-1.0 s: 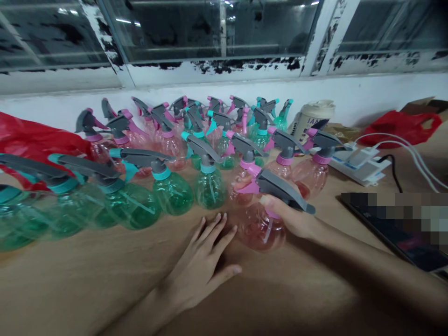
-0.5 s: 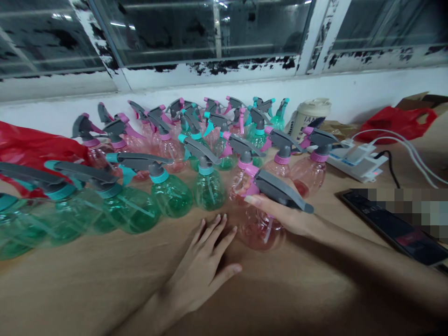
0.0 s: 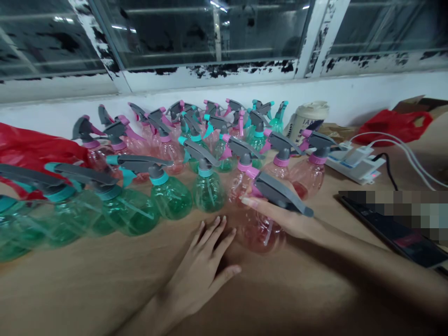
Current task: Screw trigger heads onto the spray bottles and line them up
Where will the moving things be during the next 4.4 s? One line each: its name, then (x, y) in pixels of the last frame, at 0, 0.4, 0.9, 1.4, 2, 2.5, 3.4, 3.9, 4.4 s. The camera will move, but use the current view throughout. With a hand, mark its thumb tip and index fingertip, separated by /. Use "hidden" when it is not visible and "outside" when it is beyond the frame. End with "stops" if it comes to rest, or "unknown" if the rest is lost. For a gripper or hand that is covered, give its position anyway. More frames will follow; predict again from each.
pink spray bottle with grey trigger head: (265, 221) (264, 222) (264, 222) (264, 222) (263, 222) (265, 222) (267, 228) (285, 237) (324, 195)
right hand: (245, 202)/(244, 199) (248, 202)/(241, 188) (251, 201)/(252, 201) (252, 201)/(253, 204) (252, 202)/(244, 196) (251, 202)/(250, 201) (254, 219)/(245, 189) (269, 230)/(270, 203) unknown

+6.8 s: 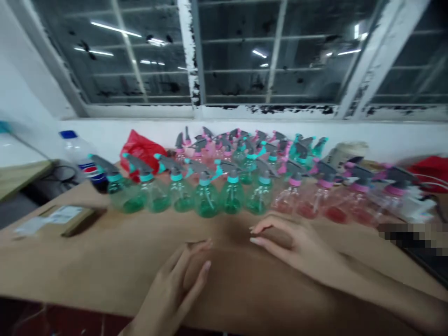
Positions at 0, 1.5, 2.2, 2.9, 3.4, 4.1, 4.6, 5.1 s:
green spray bottle with grey trigger head: (122, 189) (120, 246) (283, 246) (323, 222) (322, 212) stops
left hand: (203, 267)/(209, 247) (147, 255)/(127, 233) (298, 302)/(276, 247) (295, 258)/(288, 223) (280, 241)/(282, 229) (270, 238)/(274, 228) (274, 246)/(275, 230) (277, 246)/(276, 229)
right hand: (257, 239)/(255, 237) (200, 269)/(199, 264) (268, 238)/(269, 215) (304, 224)/(295, 212) (303, 213)/(303, 208) (302, 213)/(300, 203) (304, 216)/(303, 207) (301, 213)/(300, 205)

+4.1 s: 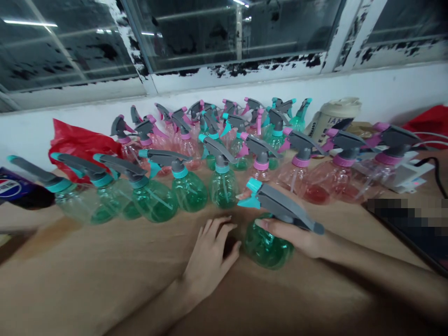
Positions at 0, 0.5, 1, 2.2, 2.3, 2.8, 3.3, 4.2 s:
left hand: (234, 242)/(239, 229) (240, 250)/(242, 229) (242, 250)/(243, 229) stops
right hand: (258, 221)/(255, 208) (260, 225)/(257, 214) (257, 221)/(254, 210) (260, 222)/(261, 219) (259, 222)/(254, 216) (259, 219)/(251, 214) (258, 221)/(250, 211) (257, 217)/(252, 208)

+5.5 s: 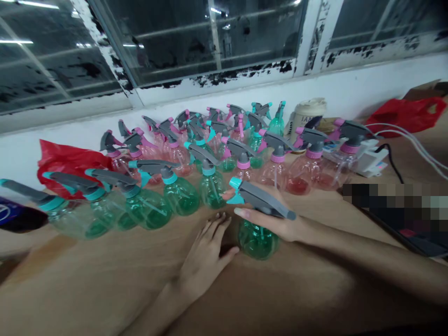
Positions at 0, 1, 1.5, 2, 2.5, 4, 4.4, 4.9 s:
green spray bottle with grey trigger head: (258, 229) outside outside (23, 244) (31, 239) (37, 226) stops
green spray bottle with grey trigger head: (74, 215) (74, 215) (74, 215) (74, 228) (63, 240) (243, 238) (254, 238) (252, 226)
left hand: (231, 244)/(231, 219) outside/(64, 335) outside (31, 248)/(13, 239) (43, 242)/(25, 232) (253, 272)/(233, 222) (265, 275)/(244, 222) (248, 274)/(236, 218)
right hand: (237, 214)/(227, 202) outside outside (0, 211)/(39, 207) outside/(22, 220) (240, 255)/(231, 217) (231, 231)/(230, 212) (232, 210)/(227, 199)

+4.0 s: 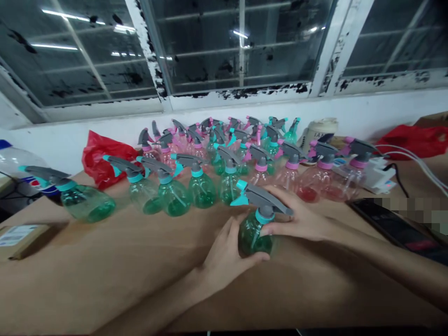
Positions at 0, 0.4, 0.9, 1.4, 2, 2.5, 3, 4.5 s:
green spray bottle with grey trigger head: (257, 230) (267, 231) (267, 220) stops
left hand: (267, 256)/(251, 212) (277, 261)/(260, 215) (260, 262)/(251, 212) (254, 252)/(252, 216) (255, 250)/(252, 218) stops
right hand: (261, 233)/(253, 203) (255, 211)/(254, 198) (254, 199)/(250, 189) (254, 197)/(250, 189) (255, 197)/(249, 191) (254, 197)/(250, 191) (254, 193)/(255, 196) (255, 195)/(255, 195)

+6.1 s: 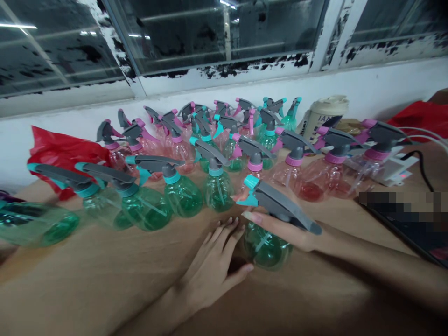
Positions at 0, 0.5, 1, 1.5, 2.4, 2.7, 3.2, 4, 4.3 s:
green spray bottle with grey trigger head: (268, 233) (269, 234) (269, 233) (269, 234) (270, 234) (271, 235) (276, 241) outside outside
left hand: (250, 266)/(244, 229) (249, 267)/(245, 230) (249, 267)/(245, 230) (249, 268)/(244, 230) (248, 267)/(245, 231) (248, 269)/(246, 230) (251, 268)/(246, 224) (212, 335)/(179, 274) outside/(113, 322)
right hand: (247, 216)/(250, 215) (247, 217)/(244, 207) (249, 212)/(252, 215) (246, 216)/(246, 211) (250, 212)/(253, 217) (248, 214)/(253, 215) (249, 227)/(240, 207) outside/(126, 285) outside/(20, 324)

